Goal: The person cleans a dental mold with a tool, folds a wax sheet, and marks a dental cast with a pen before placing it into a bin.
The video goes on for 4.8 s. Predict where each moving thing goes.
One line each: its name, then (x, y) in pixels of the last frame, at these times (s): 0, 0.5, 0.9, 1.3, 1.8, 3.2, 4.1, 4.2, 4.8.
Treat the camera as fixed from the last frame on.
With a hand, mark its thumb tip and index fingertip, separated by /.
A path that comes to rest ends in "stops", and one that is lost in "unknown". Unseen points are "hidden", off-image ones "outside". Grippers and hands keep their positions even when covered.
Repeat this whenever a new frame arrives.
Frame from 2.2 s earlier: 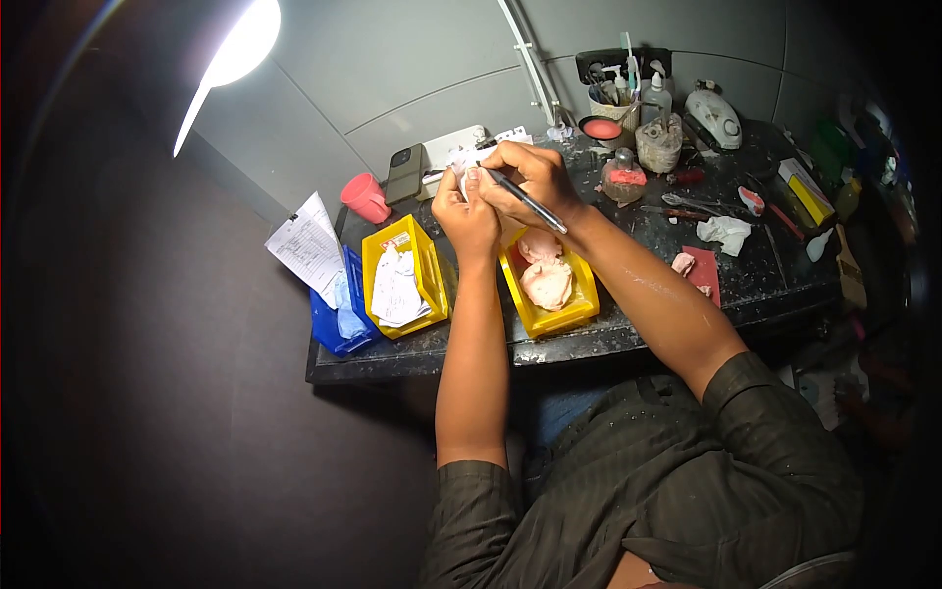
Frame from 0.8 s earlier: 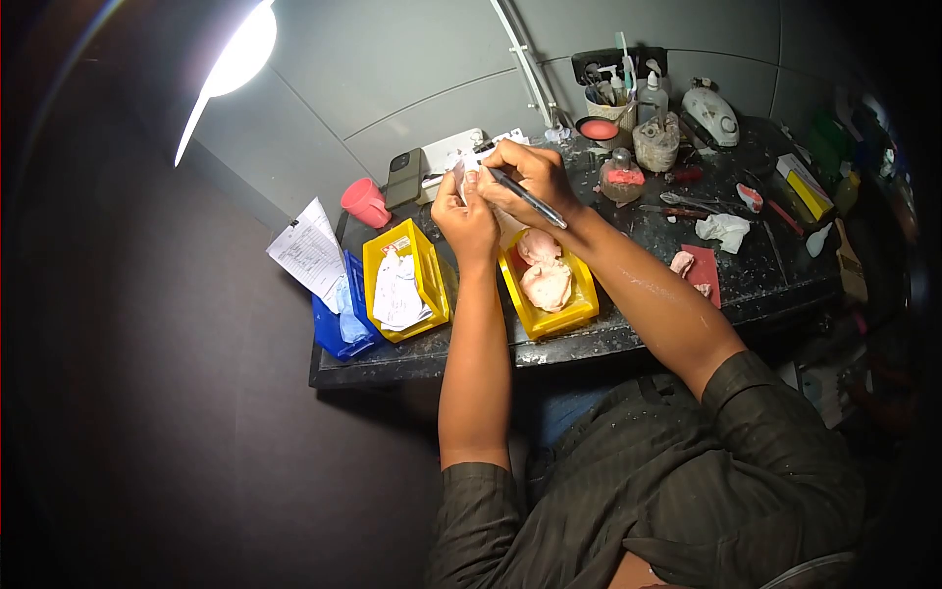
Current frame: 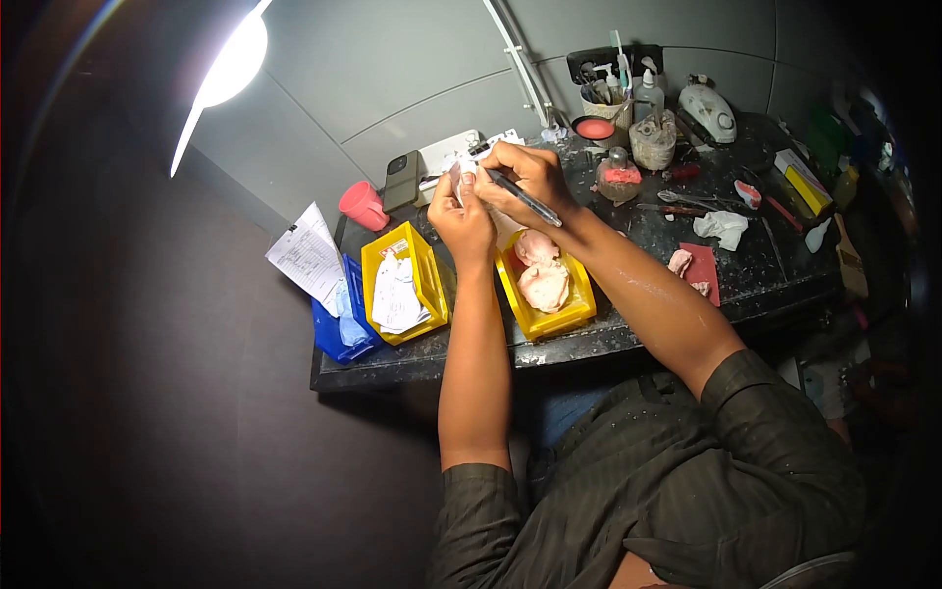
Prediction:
black pen: (523, 197) (524, 198) (528, 196) (527, 196) (530, 194) (531, 197) (533, 196) (553, 192) hidden
printed paper form with clip: (473, 165) (473, 168) (475, 167) (476, 168) (477, 169) (478, 172) (480, 173) (493, 187) (500, 192)
right hand: (481, 178)/(500, 171) (485, 177)/(503, 172) (485, 177)/(506, 172) (486, 176)/(505, 171) (489, 172)/(507, 170) (486, 177)/(506, 171) (487, 174)/(504, 171) (501, 160)/(522, 163) (547, 128)/(565, 157)

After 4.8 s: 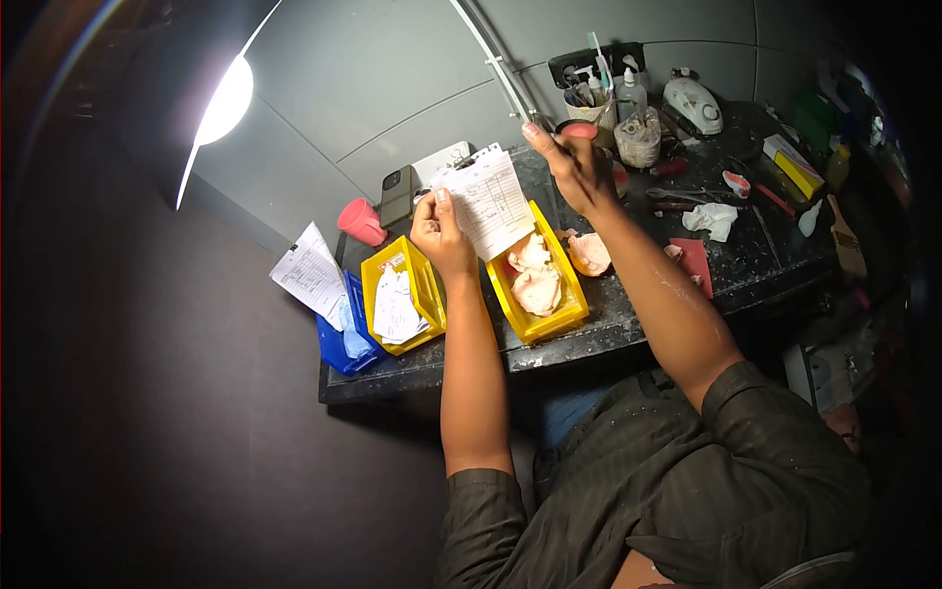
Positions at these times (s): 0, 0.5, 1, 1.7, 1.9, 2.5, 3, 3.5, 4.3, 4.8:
printed paper form with clip: (487, 202) (485, 203) (486, 206) (488, 202) (493, 201) (487, 199) (502, 194) (509, 194) (501, 206) (501, 206)
round pink dental cast: (589, 253) (589, 253) (588, 254) (733, 195) (725, 262) (726, 269) (876, 261) (892, 273) (857, 219) (849, 219)
horseshoe-shaped pink dental cast: (673, 253) (673, 253) (673, 253) (673, 253) (673, 253) (694, 256) (858, 196) (896, 241) (833, 169) (823, 169)
left hand: (440, 191)/(449, 189) (418, 200)/(440, 183) (433, 199)/(451, 181) (464, 202)/(451, 187) (471, 203)/(457, 185) (469, 203)/(454, 189) (494, 206)/(491, 192) (505, 204)/(501, 188) (481, 235)/(438, 221) (418, 332)/(412, 319)
right hand: (526, 136)/(548, 163) (548, 190)/(565, 189) (599, 261)/(602, 234) (730, 188)/(719, 184) (715, 268)/(708, 254) (725, 266)/(720, 259) (888, 264)/(881, 207) (906, 267)/(895, 210) (863, 229)/(845, 183) (854, 229)/(845, 198)

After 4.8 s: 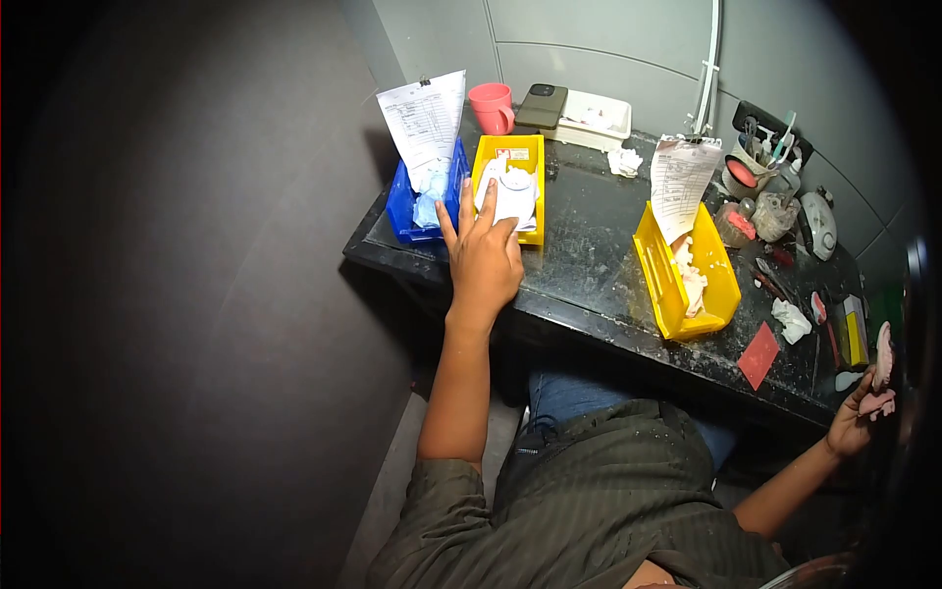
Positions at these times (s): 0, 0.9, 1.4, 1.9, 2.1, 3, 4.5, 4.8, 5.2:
round pink dental cast: (877, 403) (882, 413) (882, 413) (881, 409) (883, 411) (881, 417) (887, 420) (882, 427) (892, 428)
horseshoe-shaped pink dental cast: (883, 355) (888, 364) (890, 364) (888, 361) (890, 363) (890, 371) (896, 373) (893, 381) (897, 390)
folded white paper slips: (509, 193) (513, 160) (517, 178) (508, 193) stops
blue dental cast: (427, 212) (427, 212) (427, 212) (425, 202) (415, 183) (477, 265) (503, 321) (510, 315) (519, 312)
left hand: (515, 239)/(515, 224) (502, 170)/(496, 164) (525, 188)/(520, 185) (427, 209)/(415, 203) (404, 196)/(394, 188) (486, 261)/(479, 224) (486, 312)/(534, 327) (502, 306)/(553, 318) (506, 309)/(565, 312)
right hand: (874, 413)/(883, 388) (879, 419)/(891, 393) (875, 424)/(889, 391) (876, 415)/(886, 381) (878, 417)/(888, 383) (876, 427)/(889, 395) (887, 427)/(897, 386) (886, 407)/(904, 368) (887, 416)/(900, 380)

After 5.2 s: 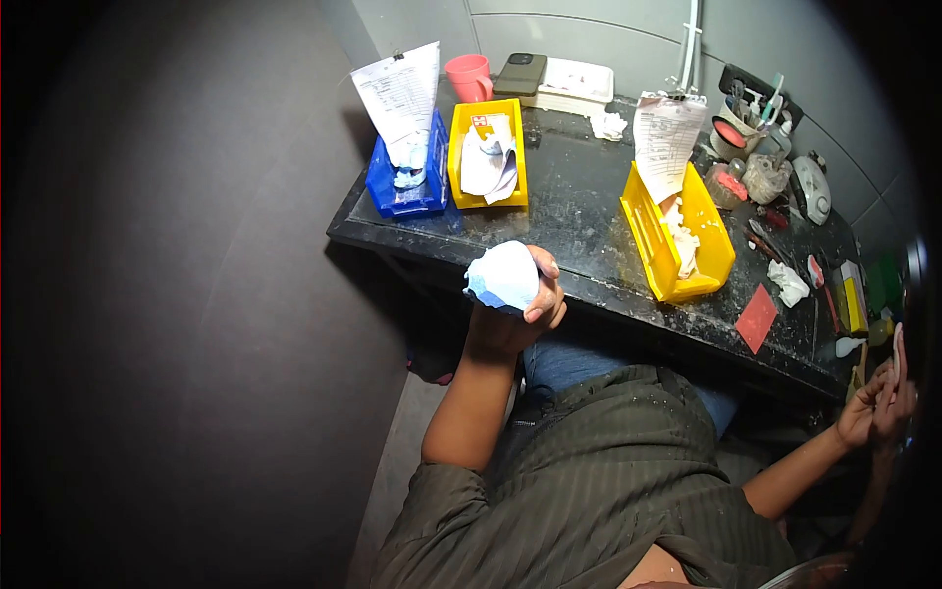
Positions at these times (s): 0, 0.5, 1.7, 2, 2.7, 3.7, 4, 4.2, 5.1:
printed paper form with clip: (667, 143) (667, 143) (667, 143) (667, 143) (667, 143) (684, 130) (494, 11) (459, 42) (493, 31)
yellow plastic bin: (679, 240) (679, 240) (679, 240) (679, 240) (679, 240) (654, 224) (516, 111) (474, 118) (496, 130)
blue dental cast: (502, 277) (527, 279) (753, 358) (764, 352) (781, 335) (767, 375) (764, 369) (769, 373) (758, 379)
blue dental cast: (409, 177) (409, 177) (409, 177) (403, 169) (383, 146) hidden hidden hidden hidden
left hand: (488, 274)/(551, 275) (526, 289)/(545, 262) (493, 172)/(473, 169) (406, 144)/(402, 139) (380, 145)/(377, 138) (640, 207)/(630, 188) (456, 97)/(449, 95) (416, 104)/(400, 104) (736, 317)/(725, 255)

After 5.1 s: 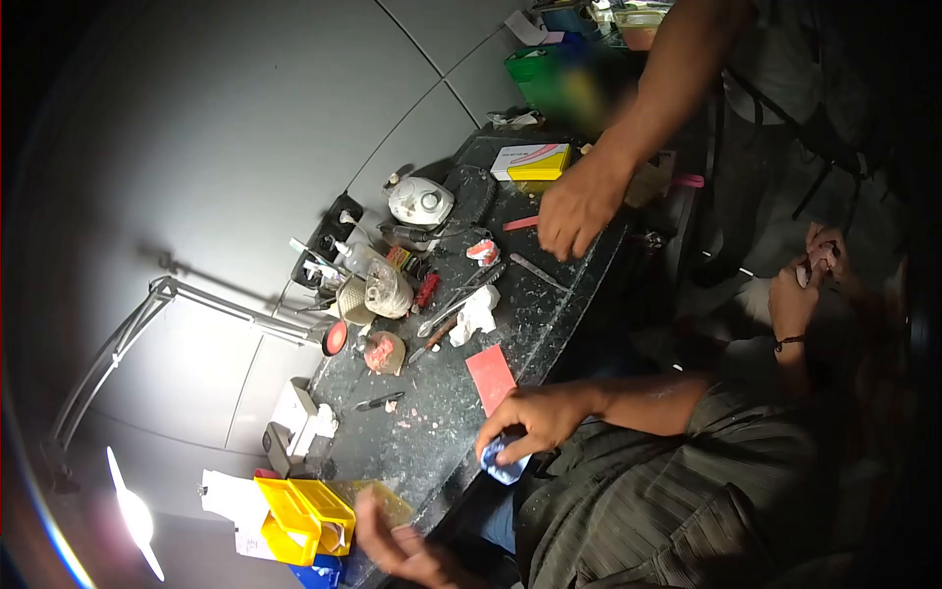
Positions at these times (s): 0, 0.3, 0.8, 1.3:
blue dental cast: (503, 459) (474, 478) (378, 472) (308, 419)
left hand: (401, 522)/(365, 500) (477, 481)/(475, 463) (375, 467)/(368, 460) (315, 420)/(306, 402)
right hand: (505, 464)/(482, 457) (490, 483)/(474, 470) (499, 356)/(499, 341) (448, 386)/(433, 371)

